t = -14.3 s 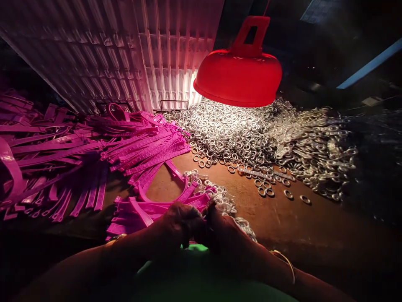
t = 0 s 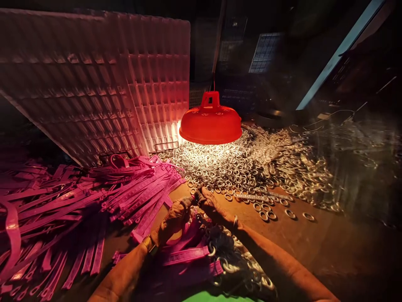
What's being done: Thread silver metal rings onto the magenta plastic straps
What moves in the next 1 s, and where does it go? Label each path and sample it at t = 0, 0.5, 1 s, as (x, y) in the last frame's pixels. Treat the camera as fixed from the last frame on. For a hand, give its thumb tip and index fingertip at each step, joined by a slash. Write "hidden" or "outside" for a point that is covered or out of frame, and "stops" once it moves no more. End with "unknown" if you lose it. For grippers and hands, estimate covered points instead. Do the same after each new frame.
magenta plastic strap: (187, 225) (183, 226) (199, 239)
silver metal ring: (197, 194) (195, 193) (209, 249)
left hand: (193, 199)/(185, 209) (195, 200)/(190, 207) (208, 254)/(201, 270)
right hand: (197, 194)/(197, 199) (192, 193)/(193, 200) (213, 273)/(207, 257)

